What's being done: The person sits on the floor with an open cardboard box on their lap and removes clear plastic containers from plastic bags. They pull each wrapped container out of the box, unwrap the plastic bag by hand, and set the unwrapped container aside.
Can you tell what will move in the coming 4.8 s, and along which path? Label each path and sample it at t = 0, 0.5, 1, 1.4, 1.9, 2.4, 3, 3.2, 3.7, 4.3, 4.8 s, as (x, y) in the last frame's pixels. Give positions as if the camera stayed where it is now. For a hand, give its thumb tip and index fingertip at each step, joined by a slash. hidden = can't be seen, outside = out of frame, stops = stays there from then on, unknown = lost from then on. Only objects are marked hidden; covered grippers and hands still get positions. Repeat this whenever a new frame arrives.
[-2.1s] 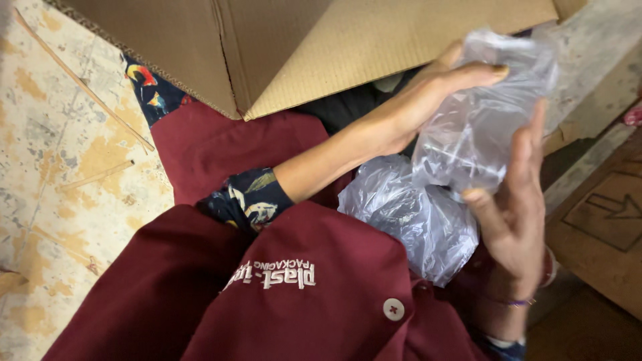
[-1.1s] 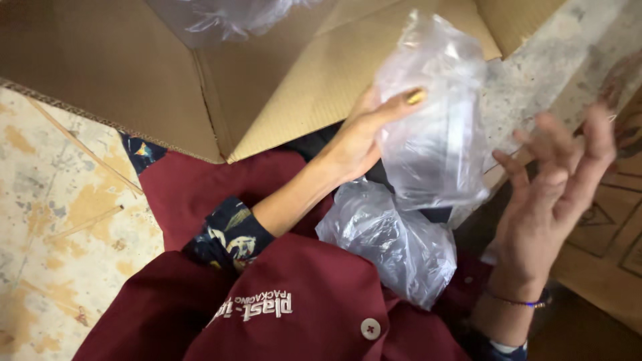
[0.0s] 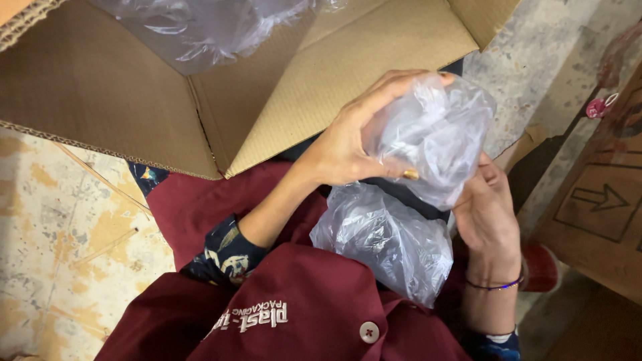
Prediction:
stack of clear containers in a plastic bag: (433, 135) (432, 117) (417, 86) (429, 97) (440, 110) (450, 109) (450, 118) stops
clear rectangular plastic lid: hidden hidden (600, 201) (464, 156) (477, 130) (480, 147) (477, 146) (478, 146) (477, 150) (491, 154) (478, 151)
left hand: (414, 179)/(430, 84) (401, 113)/(405, 66) (382, 82)/(396, 53) (401, 89)/(409, 58) (428, 104)/(420, 61) (438, 109)/(429, 64) (435, 110)/(431, 75) (436, 110)/(430, 74) (440, 116)/(431, 74) (436, 106)/(436, 76) (436, 110)/(442, 81)
right hand: (462, 166)/(452, 147) (477, 171)/(455, 166) (610, 204)/(615, 194) (445, 150)/(479, 122) (479, 121)/(505, 67) (494, 123)/(506, 77) (488, 116)/(501, 68) (489, 115)/(491, 72) (492, 115)/(503, 69) (507, 132)/(541, 71) (487, 123)/(509, 75)

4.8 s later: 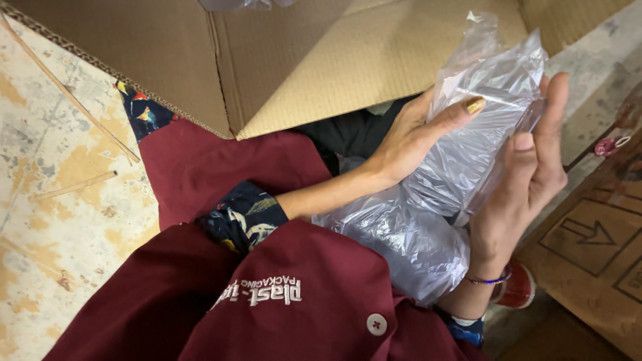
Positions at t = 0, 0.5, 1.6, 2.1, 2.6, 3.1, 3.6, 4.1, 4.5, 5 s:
left hand: (466, 111)/(474, 82) (462, 105)/(473, 77) (471, 119)/(479, 93) (470, 119)/(479, 97) (470, 113)/(481, 96) (469, 105)/(483, 92) (464, 116)/(481, 98) stops
right hand: (525, 134)/(554, 90) (511, 131)/(525, 87) (538, 140)/(556, 95) (534, 143)/(550, 98) (531, 131)/(553, 83) (527, 145)/(555, 98) (532, 147)/(565, 93) (531, 138)/(556, 90) (540, 144)/(560, 99) (528, 133)/(536, 93)

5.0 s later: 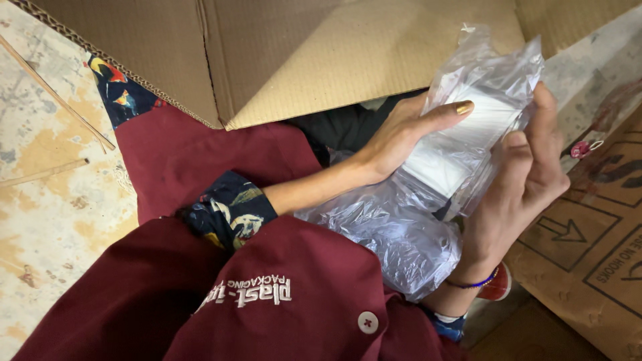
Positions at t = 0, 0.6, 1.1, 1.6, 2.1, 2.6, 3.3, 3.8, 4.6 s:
stack of clear containers in a plastic bag: (471, 120) (478, 114) (474, 111) (473, 105) (510, 89) (447, 71) (415, 166) (458, 119) (457, 140)
clear rectangular plastic lid: (497, 164) (495, 147) (496, 123) (496, 121) (541, 136) (471, 110) (452, 202) (498, 141) (513, 154)
left hand: (455, 113)/(472, 101) (455, 106)/(472, 98) (451, 83)/(479, 79) (454, 78)/(490, 83) (479, 93)/(492, 67) outside (420, 93)/(466, 97) (442, 110)/(494, 18) (452, 161)/(499, 82)
right hand: (518, 136)/(527, 96) (523, 117)/(541, 73) (487, 195)/(523, 124) (466, 181)/(491, 125) (513, 172)/(555, 97) (400, 160)/(523, 83) (444, 214)/(497, 107) (458, 136)/(533, 82) (468, 181)/(631, 149)

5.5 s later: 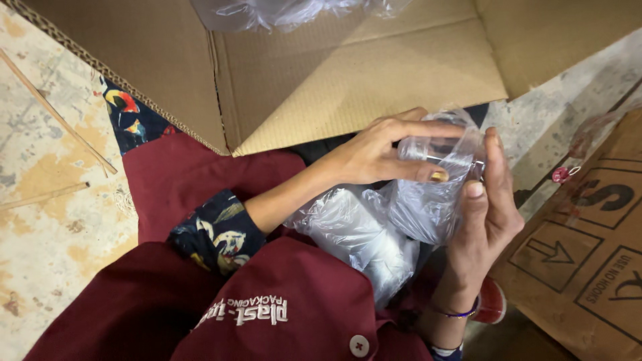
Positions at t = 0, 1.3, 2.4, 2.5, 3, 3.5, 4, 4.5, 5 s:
stack of clear containers in a plastic bag: (433, 178) (441, 169) (431, 175) (431, 176) (438, 178) (447, 171) (447, 169) (443, 165) (405, 117)
clear rectangular plastic lid: (471, 186) (465, 173) (477, 212) (465, 207) (468, 198) (472, 187) (458, 174) (452, 173) (443, 120)
left hand: (434, 182)/(462, 130) (433, 117)/(449, 111) (438, 161)/(452, 131) (438, 160)/(452, 130) (443, 169)/(453, 140) (450, 170)/(453, 111) (432, 133)/(462, 128) (434, 136)/(456, 114) (395, 92)/(426, 27)
right hand: (473, 180)/(490, 143) (489, 213)/(490, 156) (473, 206)/(530, 177) (460, 210)/(516, 177) (478, 188)/(489, 153) (490, 171)/(503, 127) (444, 233)/(471, 163) (455, 206)/(460, 154) (419, 149)/(436, 96)

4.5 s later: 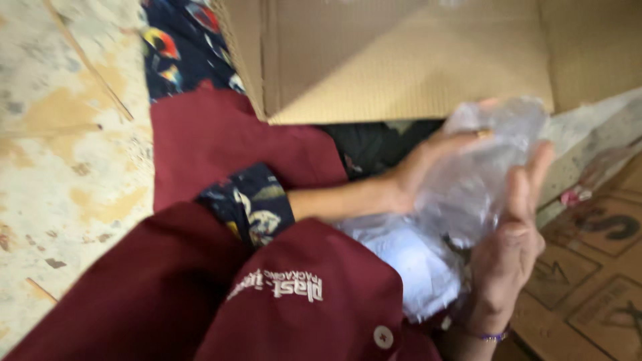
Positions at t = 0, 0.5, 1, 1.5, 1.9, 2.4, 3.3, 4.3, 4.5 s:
stack of clear containers in a plastic bag: (476, 170) (467, 113) (463, 123) (467, 177) (490, 169) (488, 164) (473, 179) (489, 154) (496, 154)
clear rectangular plastic lid: (507, 180) (495, 125) (553, 159) (531, 198) (554, 204) (537, 198) (513, 203) (541, 185) (529, 206)
left hand: (476, 140)/(500, 122) (471, 84)/(509, 22) (454, 35)/(501, 43) (495, 81)/(528, 90) (510, 93)/(538, 90) (508, 90)/(526, 100) (504, 165)/(515, 146) (499, 148)/(503, 125) (502, 150)/(508, 135)
right hand: (504, 214)/(517, 162) (464, 150)/(491, 99) (571, 163)/(638, 136) (561, 199)/(585, 190) (569, 193)/(595, 173) (516, 198)/(581, 175) (535, 191)/(549, 157) (556, 174)/(593, 133) (541, 187)/(584, 153)

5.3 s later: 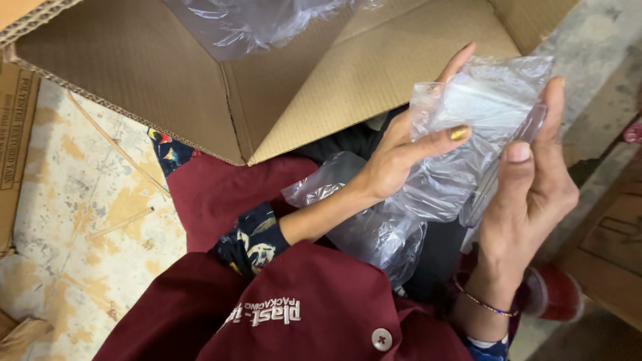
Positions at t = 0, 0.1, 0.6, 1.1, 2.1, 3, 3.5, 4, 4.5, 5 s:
stack of clear containers in a plastic bag: (466, 138) (468, 141) (463, 142) (466, 139) (484, 140) (506, 131) (480, 142) (454, 156) (433, 156) (458, 178)
clear rectangular plastic lid: (502, 165) (510, 164) (498, 169) (501, 155) (484, 132) (542, 126) (541, 164) (512, 157) (512, 142) (611, 148)
left hand: (465, 139)/(461, 57) (468, 145)/(463, 59) (460, 138)/(458, 67) (458, 130)/(457, 73) (455, 107)/(499, 105) (483, 153)/(490, 98) (446, 165)/(472, 94) (458, 155)/(473, 72) (431, 90)/(450, 108) (409, 158)/(464, 123)
right hand: (520, 149)/(552, 99) (534, 144)/(564, 96) (531, 123)/(530, 90) (524, 115)/(535, 69) (466, 192)/(481, 129) (465, 185)/(572, 115) (468, 199)/(526, 150) (503, 172)/(565, 118) (466, 171)/(533, 127) (611, 152)/outside

